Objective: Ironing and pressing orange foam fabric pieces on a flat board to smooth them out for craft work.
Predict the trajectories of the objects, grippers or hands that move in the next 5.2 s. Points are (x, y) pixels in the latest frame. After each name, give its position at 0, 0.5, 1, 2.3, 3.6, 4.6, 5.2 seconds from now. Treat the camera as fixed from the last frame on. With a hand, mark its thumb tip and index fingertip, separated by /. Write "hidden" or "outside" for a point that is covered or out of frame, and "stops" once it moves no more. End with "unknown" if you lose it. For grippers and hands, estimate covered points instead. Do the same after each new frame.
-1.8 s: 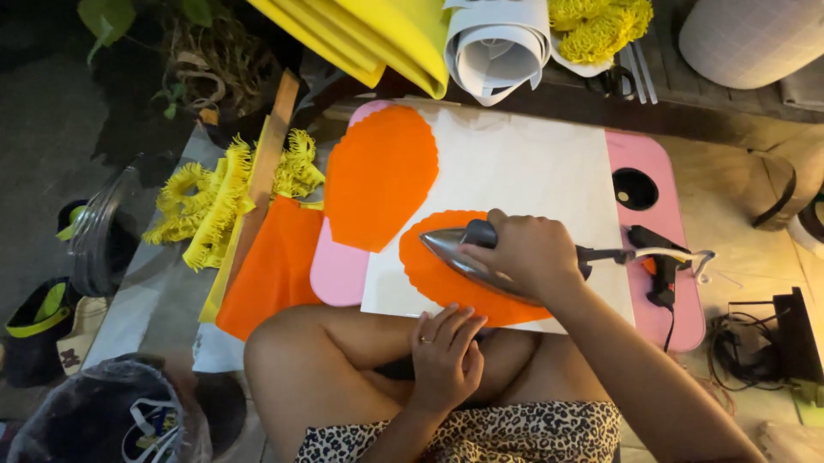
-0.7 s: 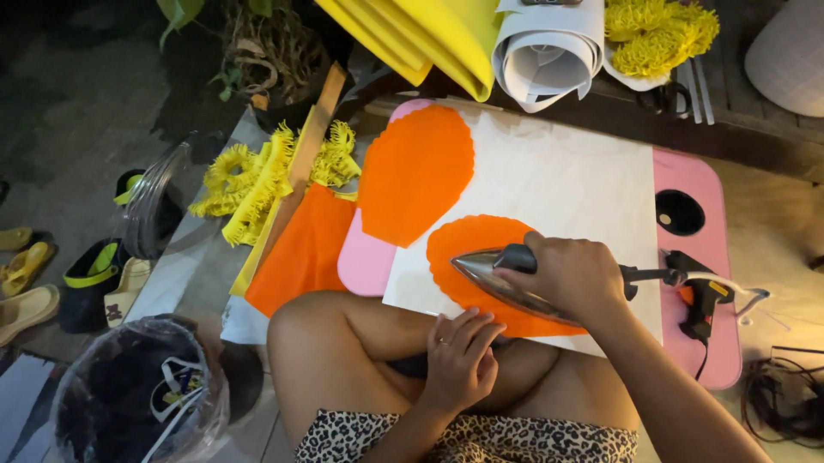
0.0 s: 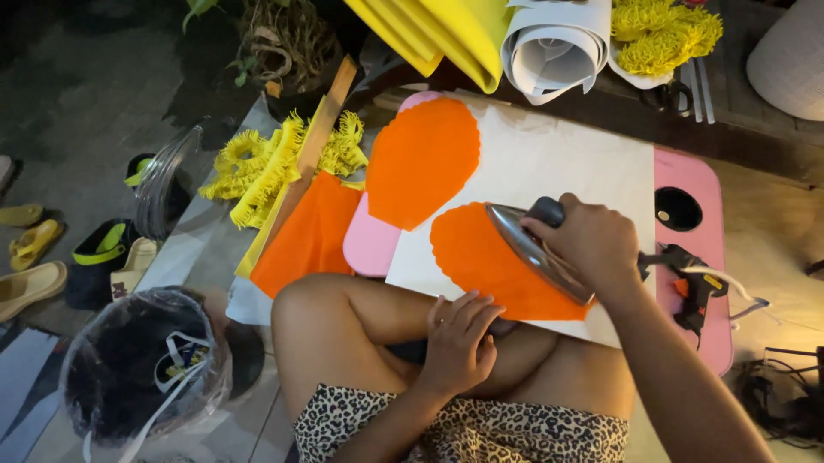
clothes iron: (554, 247) (547, 267) (530, 272) (552, 291) (529, 253) (534, 240) (533, 240)
left hand: (488, 339)/(498, 307) (450, 223)/(447, 217) (464, 236)/(449, 196) (464, 233)/(438, 178) (496, 340)/(504, 304) (487, 340)/(500, 309) (484, 332)/(500, 313)
right hand: (524, 223)/(573, 222) (543, 293)/(558, 258) (499, 283)/(536, 275) (526, 314)/(558, 297) (500, 242)/(540, 225) (514, 215)/(554, 214) (514, 217)/(554, 217)

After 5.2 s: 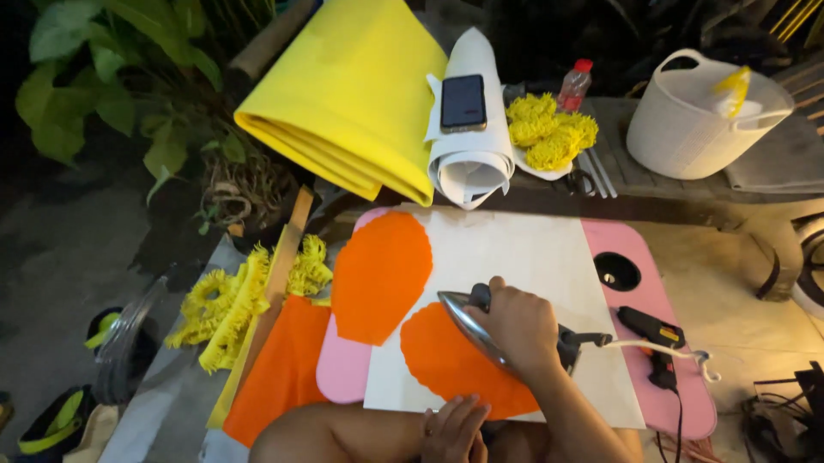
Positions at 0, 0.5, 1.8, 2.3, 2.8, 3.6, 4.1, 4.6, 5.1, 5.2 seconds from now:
clothes iron: (493, 328) (498, 312) (685, 225) (651, 220) (646, 226) (651, 222) (642, 218) stops
left hand: (476, 432)/(485, 407) (477, 439)/(484, 404) (473, 433)/(478, 409) (474, 409)/(475, 403) (474, 433)/(478, 409) (467, 416)/(478, 402) (461, 417)/(469, 404) (459, 420)/(467, 404) (468, 415)/(469, 404) (468, 411)/(469, 405)
right hand: (470, 310)/(505, 302) (472, 294)/(505, 284) (716, 216)/(721, 220) (681, 216)/(688, 214) (670, 223)/(675, 221) (652, 234)/(662, 229) stops

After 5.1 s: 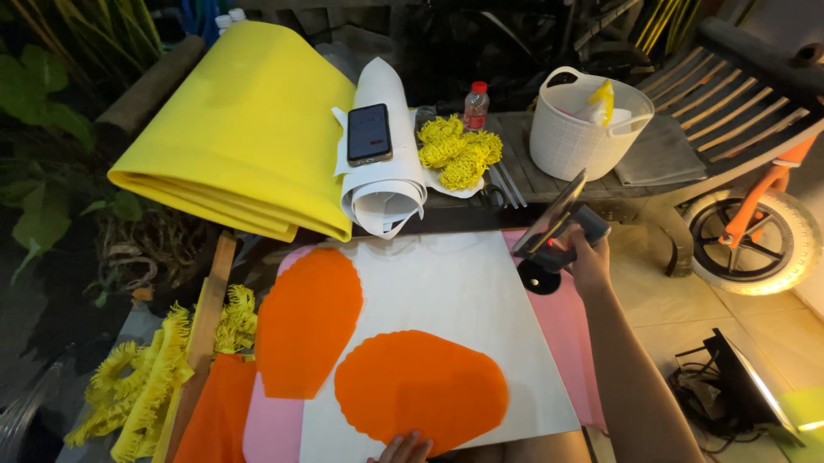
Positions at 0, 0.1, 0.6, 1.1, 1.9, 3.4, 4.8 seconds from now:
clothes iron: (558, 229) (561, 229) (558, 230) (560, 228) (557, 231) (559, 227) (494, 253)
left hand: (429, 451)/(429, 439) (429, 446)/(429, 440) (428, 447)/(428, 439) (428, 461)/(428, 440) outside/(426, 439) outside/(430, 442) outside/(434, 445)
right hand: (570, 235)/(579, 234) (572, 235)/(578, 231) (569, 234)/(573, 228) (572, 233)/(576, 228) (572, 236)/(576, 232) (581, 245)/(587, 225) (513, 250)/(520, 246)

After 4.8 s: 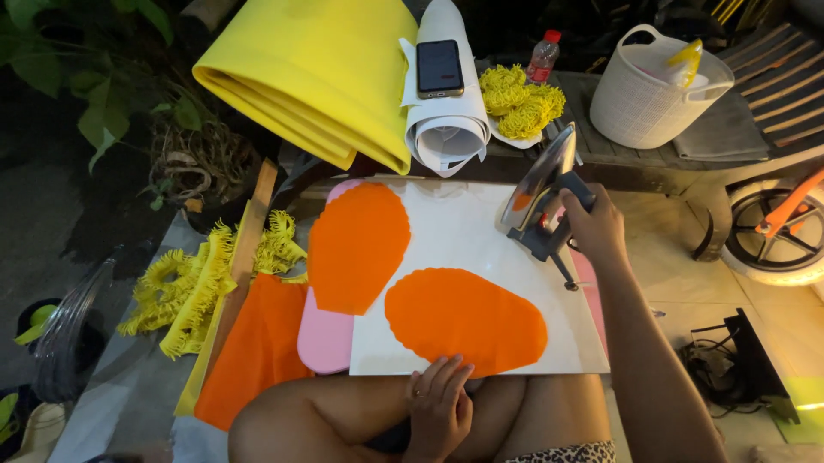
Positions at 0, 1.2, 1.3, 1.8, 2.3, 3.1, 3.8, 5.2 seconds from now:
right hand: (568, 196)/(573, 196) (560, 194)/(564, 208) (558, 188)/(565, 215) (561, 187)/(564, 219) (560, 188)/(564, 213) (562, 192)/(567, 224) (560, 194)/(570, 224) (559, 198)/(573, 215)

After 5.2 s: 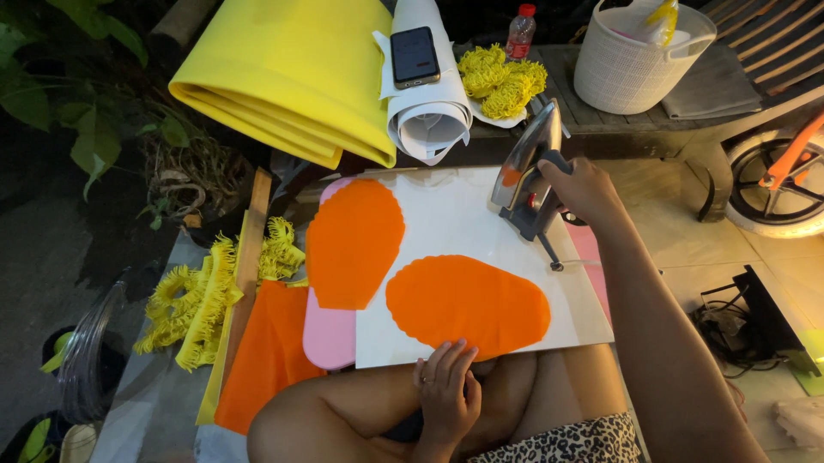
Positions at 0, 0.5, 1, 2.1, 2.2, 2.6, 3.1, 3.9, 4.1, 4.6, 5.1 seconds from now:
clothes iron: (532, 175) (530, 177) (531, 177) (531, 178) (532, 178) (532, 177) (533, 185) (543, 185) stops
orange scalloped fabric petal: (467, 306) (467, 306) (467, 306) (467, 306) (467, 306) (467, 306) (467, 306) (467, 306) (467, 306) (477, 311) (484, 308)
left hand: (469, 376)/(473, 350) (469, 376)/(472, 348) (470, 375)/(472, 348) (468, 376)/(472, 348) (468, 376)/(472, 348) (468, 374)/(470, 347) (462, 374)/(465, 348) (465, 370)/(468, 346) (471, 373)/(474, 346) (525, 384)/(517, 335) (516, 367)/(518, 352)
right hand: (545, 167)/(562, 183) (547, 169)/(556, 195) (547, 170)/(554, 194) (548, 170)/(559, 199) (548, 171)/(558, 199) (548, 174)/(548, 193) (547, 178)/(551, 206) (553, 185)/(561, 199) (557, 186)/(556, 211) (553, 188)/(562, 210) (556, 185)/(577, 195)

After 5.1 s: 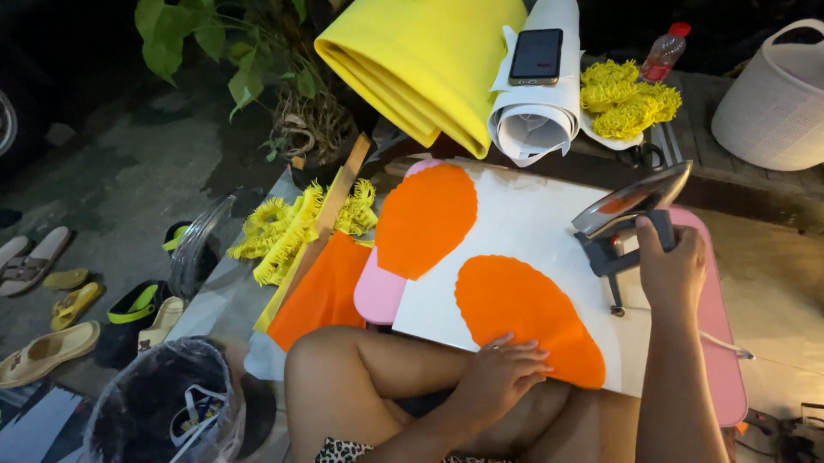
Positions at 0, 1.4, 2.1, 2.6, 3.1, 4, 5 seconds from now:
orange scalloped fabric petal: (527, 318) (514, 307) (549, 304) (533, 323) (524, 348) (538, 284) (519, 285)
orange scalloped fabric petal: hidden (498, 330) (505, 356) (499, 351) (466, 349) (507, 290) (496, 292)
orange scalloped fabric petal: (426, 219) (426, 219) (426, 219) (426, 219) (426, 219) (423, 229) (418, 258)
left hand: (539, 382)/(547, 369) (504, 355)/(499, 350) (495, 393)/(466, 383) (493, 401)/(484, 377) (461, 367)/(472, 356) (421, 288)/(416, 280) (405, 316)/(402, 294)
right hand: (644, 223)/(666, 240) (564, 348)/(551, 331) (584, 347)/(587, 338) (551, 392)/(550, 364) (549, 418)/(537, 399) (510, 350)/(510, 311) (462, 241)/(458, 233)

